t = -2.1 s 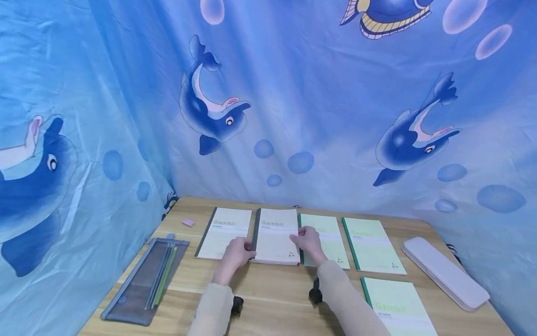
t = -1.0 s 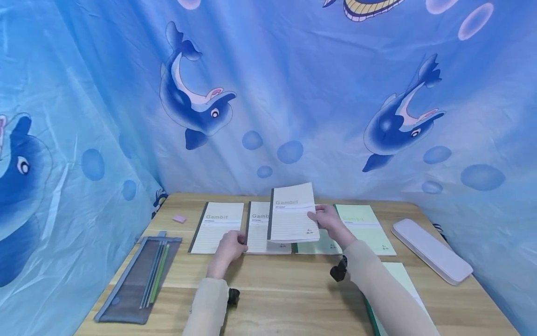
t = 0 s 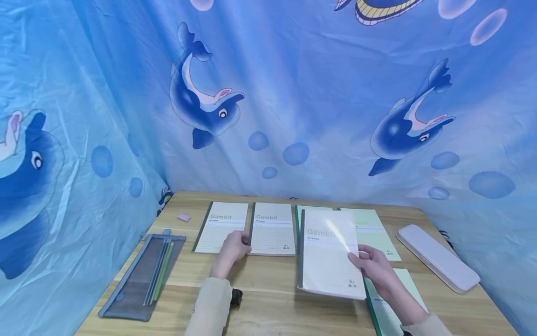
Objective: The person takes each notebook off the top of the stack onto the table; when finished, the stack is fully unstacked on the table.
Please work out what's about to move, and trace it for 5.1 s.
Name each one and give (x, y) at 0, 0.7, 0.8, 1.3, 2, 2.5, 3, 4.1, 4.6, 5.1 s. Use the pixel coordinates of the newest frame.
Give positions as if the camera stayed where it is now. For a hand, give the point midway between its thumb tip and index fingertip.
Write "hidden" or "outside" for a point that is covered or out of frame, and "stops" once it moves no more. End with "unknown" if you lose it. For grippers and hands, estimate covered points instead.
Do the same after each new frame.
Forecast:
cream Gambit notebook with gray spine: (331, 252) (339, 297) (338, 300) (334, 302) stops
right hand: (348, 253) (360, 299) (359, 302) (354, 308) (353, 312) (353, 314) (355, 312) (328, 245) (309, 228) (295, 229)

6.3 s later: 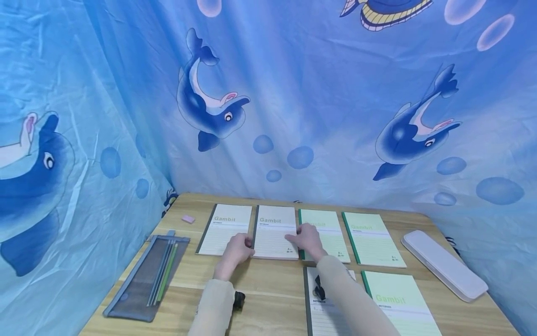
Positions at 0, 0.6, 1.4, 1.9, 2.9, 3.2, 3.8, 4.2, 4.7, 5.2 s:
cream Gambit notebook with gray spine: (275, 231) (275, 231) (278, 231) (283, 230) (296, 251) (293, 273) (282, 298) (277, 302) (274, 305) (272, 304)
right hand: (285, 240) (286, 239) (291, 234) (296, 231) (310, 255) (308, 278) (298, 308) (294, 313) (291, 316) (294, 319)

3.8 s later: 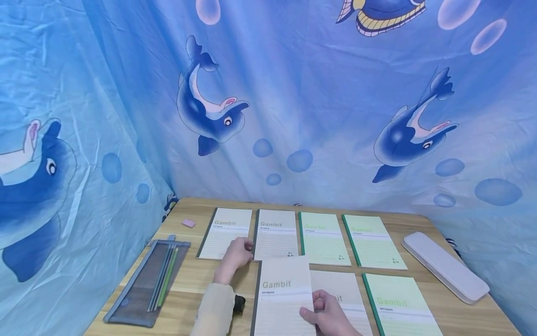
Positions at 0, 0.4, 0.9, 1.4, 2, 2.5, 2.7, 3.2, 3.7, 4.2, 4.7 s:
cream Gambit notebook with gray spine: (283, 301) (278, 306) (275, 308) stops
right hand: (299, 311) (294, 316) (292, 319) (295, 322) (296, 321) (297, 293) (298, 279) (295, 255) (291, 242) stops

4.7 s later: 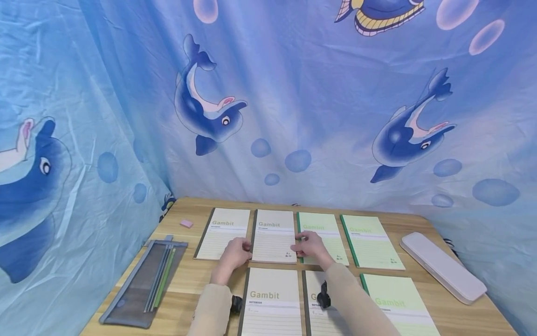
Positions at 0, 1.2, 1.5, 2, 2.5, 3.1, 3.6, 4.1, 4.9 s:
cream Gambit notebook with gray spine: (273, 235) (273, 235) (273, 235) (273, 235) (273, 236) (273, 235) (272, 235) (269, 234) (251, 232)
left hand: (245, 252) (248, 229) (250, 236) (248, 239) (247, 239) (246, 238) (246, 238) (243, 235) (225, 235)

